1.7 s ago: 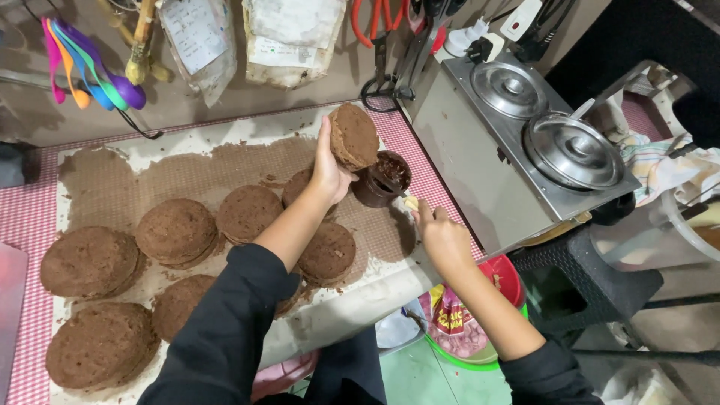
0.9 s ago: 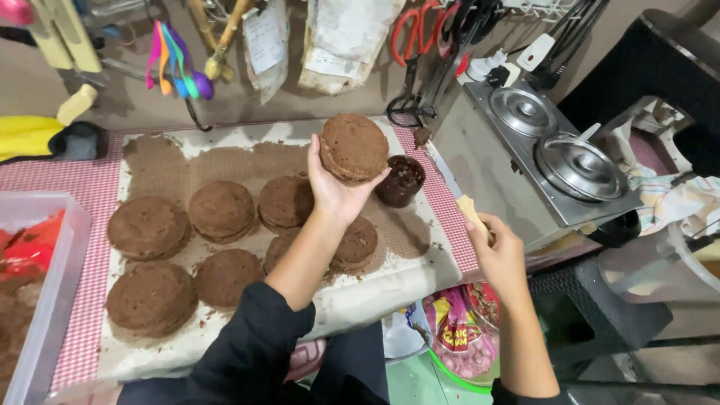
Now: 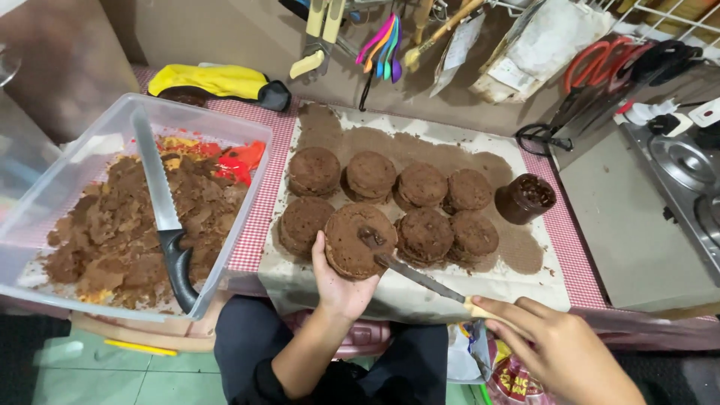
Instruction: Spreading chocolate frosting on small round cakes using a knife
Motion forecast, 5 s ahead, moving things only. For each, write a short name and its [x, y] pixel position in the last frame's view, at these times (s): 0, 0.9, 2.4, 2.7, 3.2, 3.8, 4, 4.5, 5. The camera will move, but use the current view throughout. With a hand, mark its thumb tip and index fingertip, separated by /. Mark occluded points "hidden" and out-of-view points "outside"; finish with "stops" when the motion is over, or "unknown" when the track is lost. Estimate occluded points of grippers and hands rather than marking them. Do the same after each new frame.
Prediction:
round chocolate cake layer: [360, 240] [347, 249] [358, 267] [362, 268] [373, 275] [360, 298] [360, 290] [357, 271] [355, 254]
palette knife with cream handle: [456, 297] [420, 324] [467, 305] [414, 309] [442, 304] [471, 315] [474, 304] [457, 303] [435, 316]
left hand: [321, 231]/[357, 212] [308, 259]/[311, 224] [317, 258]/[341, 226] [326, 266]/[334, 228] [334, 255]/[363, 230] [327, 262]/[370, 251] [327, 257]/[371, 257] [318, 251]/[350, 229] [316, 248]/[346, 226]
right hand: [491, 328]/[474, 299] [457, 353]/[444, 329] [509, 345]/[492, 313] [449, 349]/[438, 316] [477, 339]/[467, 313] [519, 349]/[503, 321] [516, 342]/[501, 311] [490, 348]/[483, 317] [470, 359]/[462, 329]

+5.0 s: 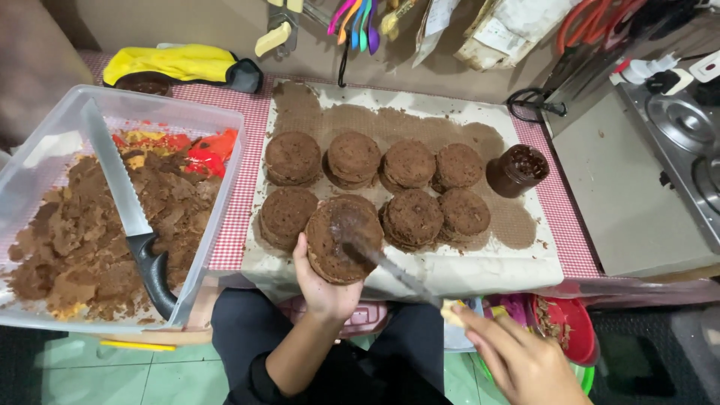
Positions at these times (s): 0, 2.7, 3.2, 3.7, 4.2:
round chocolate cake layer: [344, 239] hidden [348, 237] [323, 249] [322, 244]
palette knife with cream handle: [430, 297] [587, 165] [472, 256] [441, 300] [396, 291]
right hand: [467, 337]/[458, 309] [607, 171]/[615, 180] [497, 284]/[488, 256] [487, 325]/[463, 294] [430, 325]/[415, 293]

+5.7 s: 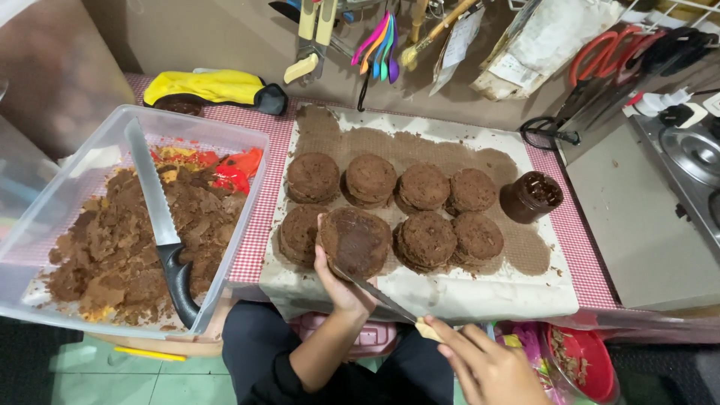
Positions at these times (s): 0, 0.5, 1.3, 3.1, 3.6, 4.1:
palette knife with cream handle: [407, 315] [446, 318] [394, 300] [560, 197] [559, 201] [582, 198]
left hand: [317, 247]/[331, 218] [314, 242]/[348, 221] [317, 264]/[306, 233] unknown
right hand: [446, 349]/[429, 317] [489, 346]/[470, 314] [421, 340]/[413, 306] [584, 197]/[579, 211] [584, 209]/[581, 224] [606, 218]/[583, 225]

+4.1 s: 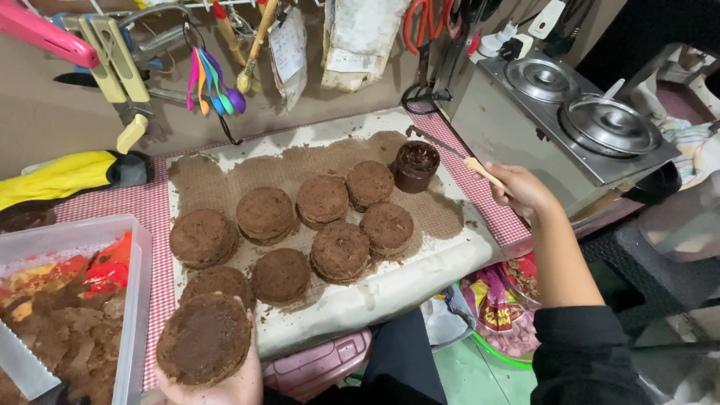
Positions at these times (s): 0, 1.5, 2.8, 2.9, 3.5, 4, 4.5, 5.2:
round chocolate cake layer: hidden [251, 311] [269, 306] [277, 312] [272, 316] [267, 316] [260, 311] [259, 314]
palette knife with cream handle: [461, 156] [341, 301] [343, 315] [329, 311] [330, 326] [346, 322] [342, 330] [360, 284]
right hand: [487, 167]/[472, 180] [389, 328]/[365, 301] [389, 342]/[368, 319] [377, 331]/[356, 309] [379, 336]/[352, 318] [399, 328]/[369, 313] [395, 332]/[363, 319] [412, 296]/[385, 281]

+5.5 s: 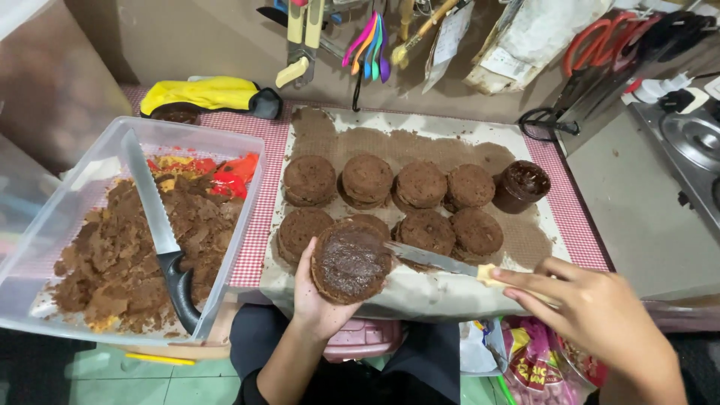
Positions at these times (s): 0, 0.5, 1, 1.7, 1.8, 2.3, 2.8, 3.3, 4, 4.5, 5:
round chocolate cake layer: [351, 261] [352, 267] [347, 298] [334, 304] [330, 299] [342, 266] [328, 269] [357, 264] [356, 266] [355, 265] [365, 269]
palette knife with cream handle: [468, 270] [474, 273] [588, 188] [563, 183] [564, 184] [571, 191] [562, 195] [499, 260] [490, 307] [447, 312] [444, 288]
left hand: [315, 239]/[359, 233] [315, 244]/[356, 236] [314, 289]/[350, 254] [299, 308]/[329, 259] [295, 306]/[328, 256] [308, 260]/[344, 231] [293, 254]/[338, 236] [321, 245]/[367, 232] [318, 250]/[363, 233] [316, 250]/[353, 229] [325, 251]/[365, 230]
right hand: [514, 297]/[491, 273] [527, 299]/[510, 277] [609, 198]/[604, 191] [584, 184]/[583, 201] [589, 185]/[587, 200] [596, 196]/[596, 219] [595, 206]/[581, 215] [531, 297]/[522, 286] [528, 337]/[512, 310] [486, 342]/[478, 322] [477, 323]/[472, 309]

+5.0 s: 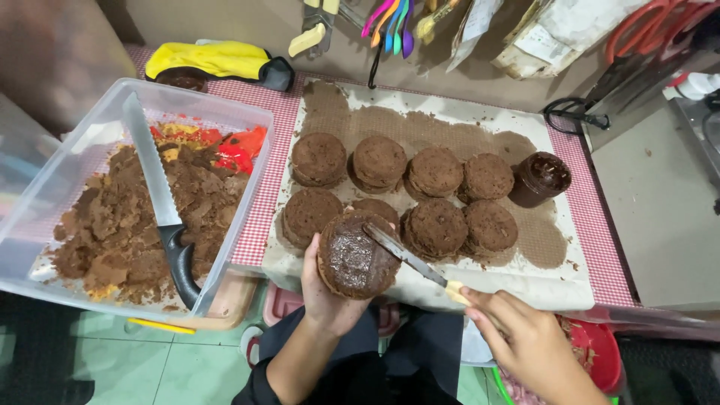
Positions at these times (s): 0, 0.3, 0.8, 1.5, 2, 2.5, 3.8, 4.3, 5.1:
round chocolate cake layer: [359, 254] [346, 240] [353, 244] [374, 256] [387, 294] [388, 311] [382, 270] [392, 254] [395, 240]
palette knife with cream handle: [439, 279] [416, 318] [410, 320] [440, 274] [475, 269] [464, 260] [444, 286] [446, 313] [495, 267]
left hand: [318, 234]/[362, 214] [307, 239]/[322, 206] [314, 244]/[330, 212] [333, 245]/[367, 223] [353, 251]/[402, 257] [363, 264]/[413, 263] [336, 256]/[374, 228] [353, 236]/[393, 218] [355, 215]/[398, 206]
right hand: [470, 318]/[467, 303] [452, 353]/[444, 334] [449, 347]/[439, 326] [466, 316]/[461, 297] [513, 293]/[506, 266] [507, 265]/[491, 243] [480, 322]/[471, 291] [488, 336]/[474, 307] [530, 298]/[524, 269]

